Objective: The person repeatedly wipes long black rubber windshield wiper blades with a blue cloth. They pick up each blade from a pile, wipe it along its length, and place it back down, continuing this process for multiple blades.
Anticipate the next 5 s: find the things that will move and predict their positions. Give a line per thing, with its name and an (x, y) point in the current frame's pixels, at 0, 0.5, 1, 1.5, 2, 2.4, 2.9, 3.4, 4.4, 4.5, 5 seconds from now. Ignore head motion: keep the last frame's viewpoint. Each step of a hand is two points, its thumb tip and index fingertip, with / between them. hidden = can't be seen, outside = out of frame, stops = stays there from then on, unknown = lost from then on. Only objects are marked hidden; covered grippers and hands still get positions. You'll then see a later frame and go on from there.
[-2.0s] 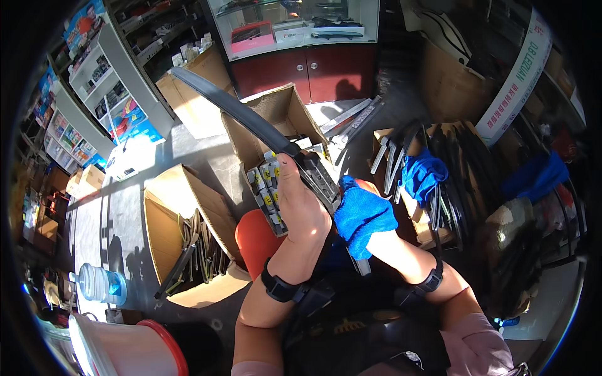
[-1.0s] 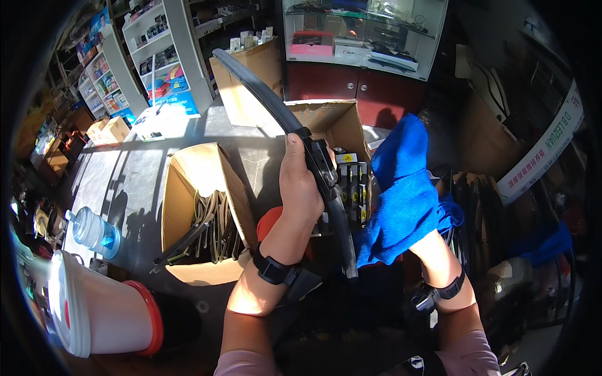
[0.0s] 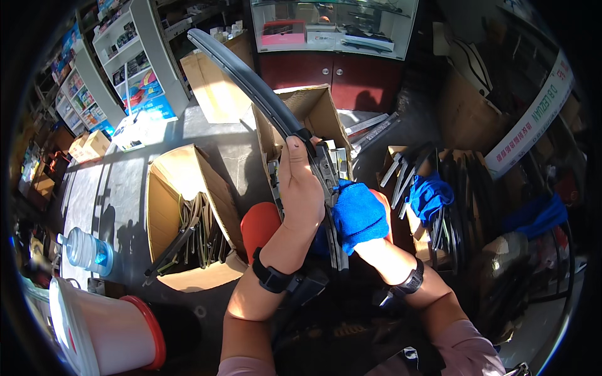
black wiper blade: (318, 162) (326, 160) (315, 158) (309, 135) (340, 179) (373, 200) (390, 235) (370, 225) (363, 237) (358, 232) (344, 228)
blue cloth: (359, 216) (357, 198) (361, 205) (338, 171) (368, 178) (390, 125) (413, 125) (439, 133) (424, 159) (419, 162) (431, 173)
left hand: (288, 140)/(314, 139) (310, 151)/(326, 154) (305, 155)/(320, 150) (302, 163)/(320, 149) (320, 149)/(341, 164) (372, 217)/(374, 220) (381, 282)/(370, 282) (347, 283)/(329, 275) (353, 286)/(335, 281) (350, 278)/(330, 273) (326, 271)/(307, 264)
right hand: (336, 209)/(339, 202) (335, 189)/(339, 184) (333, 205)/(341, 203) (310, 184)/(314, 158) (323, 168)/(320, 149) (381, 81)/(358, 93) (417, 70)/(394, 90) (439, 95)/(417, 109) (424, 106)/(392, 114) (414, 113)/(387, 120) (416, 142)/(400, 135)

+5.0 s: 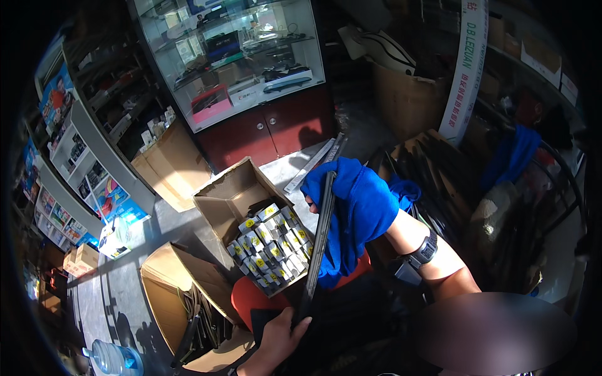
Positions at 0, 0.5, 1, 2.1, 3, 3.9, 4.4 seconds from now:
black wiper blade: (312, 277) (308, 281) (310, 290) (306, 284) (316, 276) (313, 276) (317, 284)
blue cloth: (356, 207) (373, 207) (373, 215) (342, 218) (343, 230) (349, 245) (362, 209)
left hand: (311, 320)/(293, 320) (302, 323)/(282, 323) (299, 330)/(281, 331) (311, 311)/(296, 316) (323, 298)/(309, 301) (309, 305)/(309, 297) (315, 312)/(313, 303)
right hand: (327, 186)/(312, 186) (346, 209)/(332, 199) (352, 211)/(344, 190) (311, 217)/(309, 212) (315, 238)/(308, 225) (326, 246)/(321, 234) (349, 182)/(333, 188)

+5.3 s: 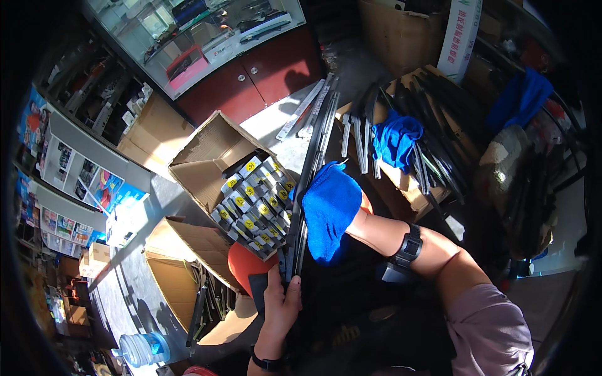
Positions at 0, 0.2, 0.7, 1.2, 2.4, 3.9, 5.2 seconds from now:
black wiper blade: (296, 240) (295, 232) (304, 249) (278, 233) (235, 218) (204, 211) (173, 238)
blue cloth: (329, 207) (329, 194) (353, 146) (306, 224) (339, 175) (283, 240) (343, 269)
left hand: (298, 278)/(282, 257) (295, 276)/(279, 255) (301, 292)/(293, 278) (287, 264)/(286, 255) (231, 239)/(252, 225) (201, 226)/(217, 215) (153, 234)/(156, 226)
right hand: (304, 205)/(308, 203) (300, 173)/(305, 171) (329, 118)/(325, 124) (301, 220)/(305, 208) (377, 117)/(333, 115) (268, 240)/(258, 230) (320, 276)/(316, 267)

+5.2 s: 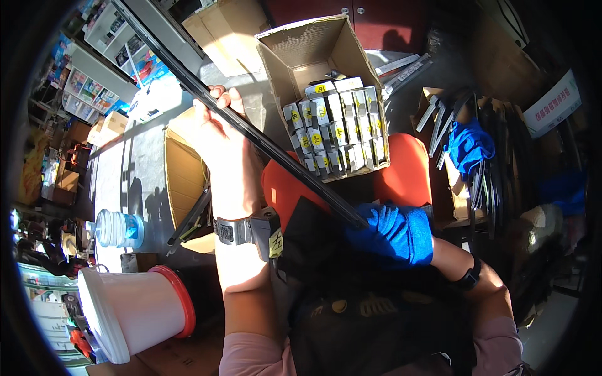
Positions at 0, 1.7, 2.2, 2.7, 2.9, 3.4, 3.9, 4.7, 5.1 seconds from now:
black wiper blade: (226, 113) (297, 88) (313, 89) (325, 91) (300, 93) (199, 96) (175, 88) (201, 74) (302, 67)
blue cloth: (393, 233) (370, 176) (378, 176) (377, 159) (370, 202) (353, 227) (343, 234) (352, 234) (393, 229)
left hand: (202, 100)/(213, 91) (284, 91)/(318, 103) (301, 97)/(341, 122) (309, 104)/(352, 111) (284, 99)/(326, 107) (202, 88)/(222, 85) (182, 104)/(216, 81) (244, 109)/(247, 90) (329, 106)/(331, 78)
right hand: (367, 229)/(368, 217) (338, 175)/(342, 170) (357, 161)/(364, 164) (362, 138)/(363, 133) (359, 181)/(360, 172) (318, 218)/(330, 213) (313, 242)/(307, 228) (322, 225)/(330, 214) (379, 236)/(380, 230)

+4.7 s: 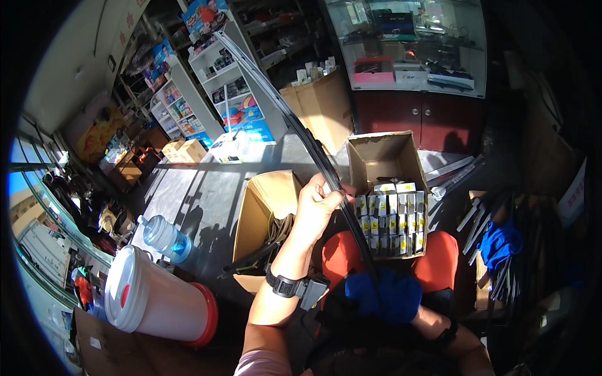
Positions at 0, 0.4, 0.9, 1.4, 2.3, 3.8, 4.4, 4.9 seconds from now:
black wiper blade: (322, 162) (381, 175) (448, 194) (504, 220) hidden (409, 181) stops
blue cloth: (386, 296) (417, 299) (460, 319) (517, 339) (411, 213) (410, 247) (377, 229) (370, 243)
black wiper blade: hidden hidden hidden hidden hidden (528, 267) (521, 220) (474, 205)
left hand: (339, 192)/(344, 180) (391, 202)/(397, 184) (461, 227)/(471, 216) (470, 254)/(480, 246) (392, 222)/(399, 221) (420, 253)/(420, 249) (362, 225)/(366, 218) (368, 260)/(379, 226)
right hand: (366, 284)/(374, 279) (405, 302)/(407, 298) (472, 314)/(475, 313) (525, 326)/(528, 326) (397, 208)/(401, 202) (529, 275)/(531, 276) (513, 261)/(521, 253) (466, 266)/(470, 258)

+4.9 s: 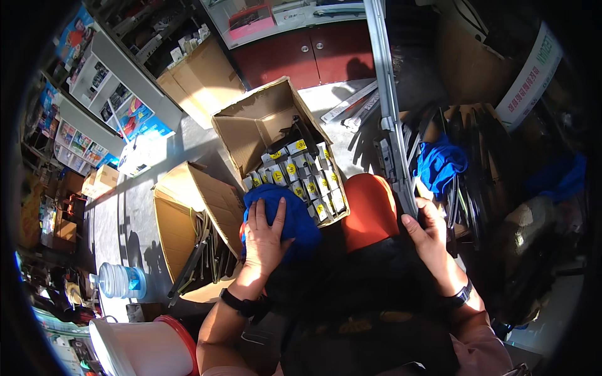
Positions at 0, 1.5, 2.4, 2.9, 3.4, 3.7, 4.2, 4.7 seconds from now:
blue cloth: (280, 221) (237, 226) (165, 223) (161, 226) (162, 222) (176, 218) (231, 217) (203, 215)
black wiper blade: (393, 141) (226, 216) (240, 224) (239, 225) (249, 224) (248, 225) (246, 214) (220, 213)
left hand: (287, 238)/(281, 199) (213, 219)/(218, 196) (126, 220)/(137, 202) (125, 226)/(138, 204) (143, 221)/(137, 207) (149, 214)/(146, 200) (204, 218)/(208, 200) (183, 219)/(179, 203)
right hand: (403, 218)/(406, 206) (334, 274)/(333, 261) (340, 273)/(335, 258) (341, 269)/(336, 255) (343, 268)/(338, 253) (341, 268)/(335, 252) (332, 270)/(327, 251) (319, 281)/(298, 248)

